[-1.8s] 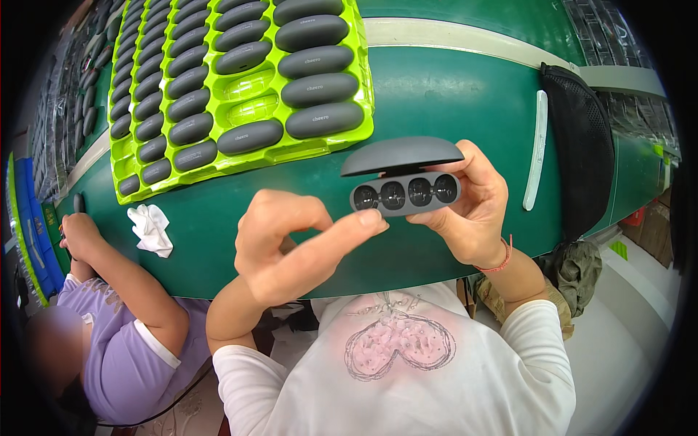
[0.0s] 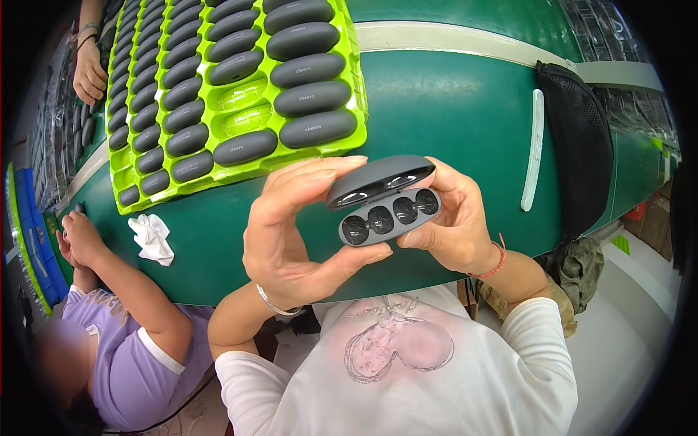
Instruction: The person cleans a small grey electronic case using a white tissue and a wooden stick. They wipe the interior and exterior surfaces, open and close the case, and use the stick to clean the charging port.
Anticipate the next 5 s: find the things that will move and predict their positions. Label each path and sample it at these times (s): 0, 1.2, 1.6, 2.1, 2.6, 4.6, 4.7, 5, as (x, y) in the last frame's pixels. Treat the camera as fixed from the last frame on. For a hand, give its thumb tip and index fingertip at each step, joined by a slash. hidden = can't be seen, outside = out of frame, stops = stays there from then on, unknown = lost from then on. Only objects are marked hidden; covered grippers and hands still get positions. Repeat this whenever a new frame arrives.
grey earbud charging case: (385, 202) (391, 189) (384, 171) (374, 171) (389, 186) (398, 144) (409, 136) (441, 111)
left hand: (384, 248)/(331, 174) (363, 221)/(386, 222) (364, 207)/(376, 202) (364, 213)/(370, 209) (354, 215)/(369, 221) (360, 218)/(338, 196) (353, 210)/(334, 193) (183, 234)/(175, 229)
right hand: (396, 240)/(401, 200) (398, 226)/(415, 187) (396, 205)/(407, 180) (394, 197)/(393, 176) (388, 215)/(411, 178) (420, 166)/(428, 93) (424, 159)/(436, 88) (455, 136)/(477, 75)

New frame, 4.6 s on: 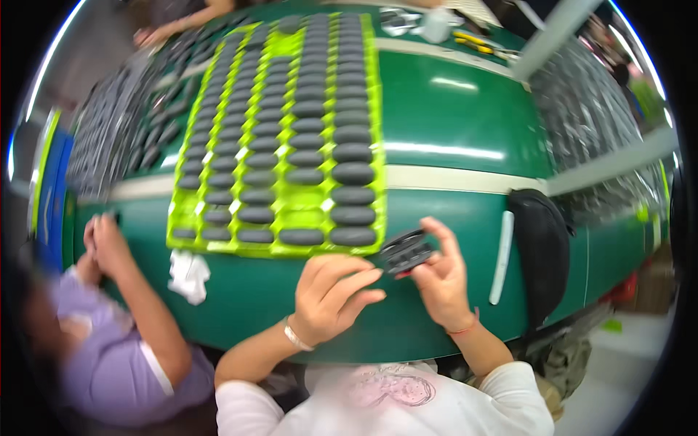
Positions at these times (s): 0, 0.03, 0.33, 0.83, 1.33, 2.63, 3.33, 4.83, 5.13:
grey earbud charging case: (406, 253) (413, 249) (435, 233) (429, 237) (467, 248) (485, 263) (491, 255) (428, 279) (414, 289)
white tissue: (189, 276) (189, 276) (189, 276) (205, 275) (380, 174) (439, 12) (417, 31) (400, 289) (381, 293)
left hand: (377, 295)/(368, 278) (374, 289)/(366, 275) (234, 279)/(231, 273) (188, 283)/(186, 278) (369, 137)/(383, 130) (430, 12)/(438, 10) (418, 15)/(430, 13) (382, 297)/(400, 294) (392, 320)/(408, 313)
right hand: (417, 267)/(429, 221) (420, 263)/(434, 218) (441, 249)/(461, 209) (442, 249)/(453, 211) (475, 259)/(484, 228) (493, 278)/(492, 245) (496, 274)/(496, 238) (430, 298)/(439, 278) (420, 306)/(425, 288)

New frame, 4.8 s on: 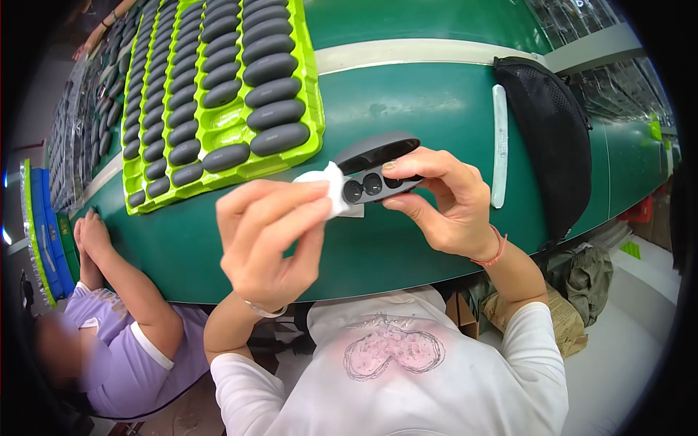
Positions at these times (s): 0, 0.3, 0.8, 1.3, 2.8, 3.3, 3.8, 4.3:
grey earbud charging case: (377, 171) (365, 189) (368, 201) (388, 194) (372, 201) (400, 198) (377, 210) (371, 210)
white tissue: (330, 190) (316, 200) (322, 214) (322, 222) (320, 213) (325, 222) (317, 214) (318, 213)
left hand: (318, 206)/(326, 197) (346, 236)/(357, 225) (346, 258)/(361, 249) (323, 242)/(323, 247) (329, 254)/(357, 237) (318, 248)/(340, 249) (325, 247)/(356, 244) (330, 253)/(359, 244)
right hand: (391, 199)/(389, 166) (382, 213)/(376, 185) (392, 220)/(382, 194) (393, 220)/(393, 187) (393, 218)/(382, 199) (397, 216)/(408, 196) (386, 224)/(386, 209) (387, 226)/(379, 210)

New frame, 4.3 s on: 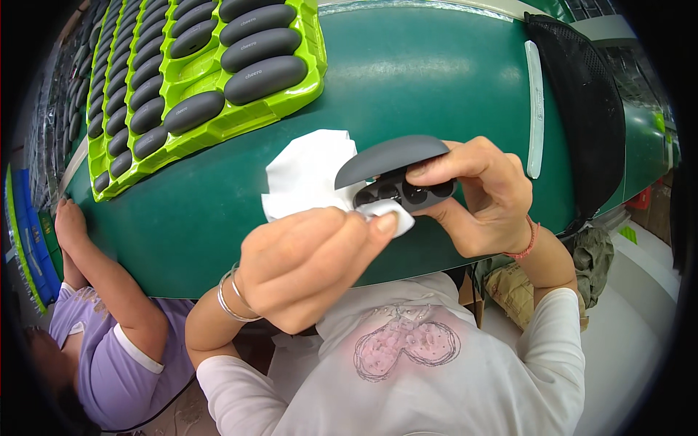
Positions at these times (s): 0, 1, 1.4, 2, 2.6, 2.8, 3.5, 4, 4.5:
grey earbud charging case: (396, 175) (400, 167) (396, 171) (385, 164) (410, 172) (410, 173) (420, 151) (436, 154) (397, 171)
white tissue: (320, 181) (309, 188) (307, 182) (302, 178) (332, 208) (336, 200) (355, 188) (341, 171) (329, 169)
left hand: (337, 236)/(382, 225) (312, 233)/(353, 235) (321, 228)/(364, 223) (336, 218)/(359, 210) (362, 262)/(391, 266) (344, 252)/(368, 250) (343, 231)/(357, 223) (308, 232)/(340, 215) (339, 220)/(366, 225)
right hand: (415, 197)/(412, 175) (411, 192)/(411, 158) (407, 193)/(405, 166) (407, 186)/(400, 163) (409, 203)/(421, 164) (416, 196)/(441, 169) (430, 184)/(439, 150) (427, 194)/(448, 149) (405, 201)/(414, 172)

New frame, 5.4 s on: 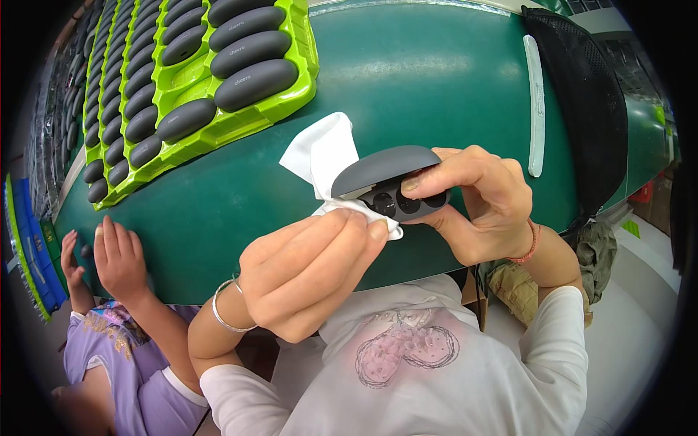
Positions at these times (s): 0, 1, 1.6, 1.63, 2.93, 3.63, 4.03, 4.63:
grey earbud charging case: (389, 184) (391, 183) (407, 179) (408, 180) (427, 208) (378, 185) (428, 171) (398, 192)
white tissue: (327, 169) (328, 166) (330, 169) (329, 169) (322, 202) (300, 175) (300, 184) (308, 172)
left hand: (346, 240)/(370, 228) (336, 240)/(371, 226) (334, 234)/(362, 231) (331, 232)/(364, 234) (325, 243)/(345, 255) (367, 237)/(402, 233) (322, 226)/(324, 235) (367, 248)/(377, 240)
right hand: (413, 203)/(410, 186) (418, 199)/(412, 186) (424, 197)/(424, 177) (423, 199)/(424, 178) (424, 223)/(441, 215) (406, 223)/(406, 189) (429, 206)/(458, 158) (413, 216)/(431, 195)

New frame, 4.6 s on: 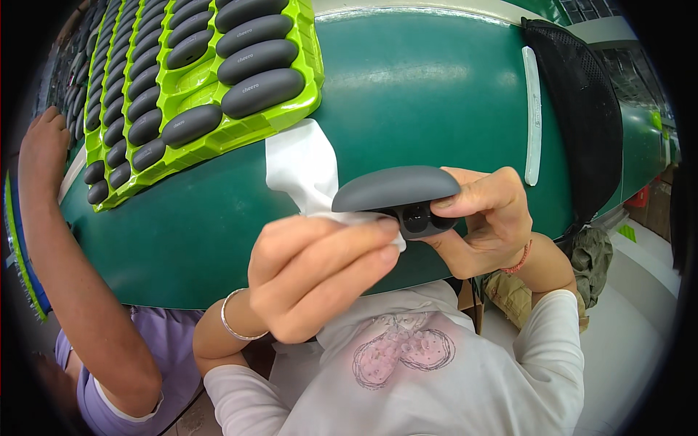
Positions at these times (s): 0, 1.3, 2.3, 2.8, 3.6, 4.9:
grey earbud charging case: (398, 201) (407, 199) (402, 222) (404, 215) (407, 217) (417, 189)
white tissue: (311, 180) (318, 193) (332, 174) (334, 180) (332, 184) (325, 197)
left hand: (367, 254)/(378, 247) (287, 207)/(268, 193) (309, 197)/(296, 175) (317, 190)/(302, 164) (318, 186)/(314, 161) (334, 239)/(344, 248)
right hand: (412, 223)/(429, 204) (419, 242)/(440, 186) (409, 242)/(433, 205) (413, 243)/(445, 189) (411, 243)/(443, 192) (427, 223)/(463, 169)

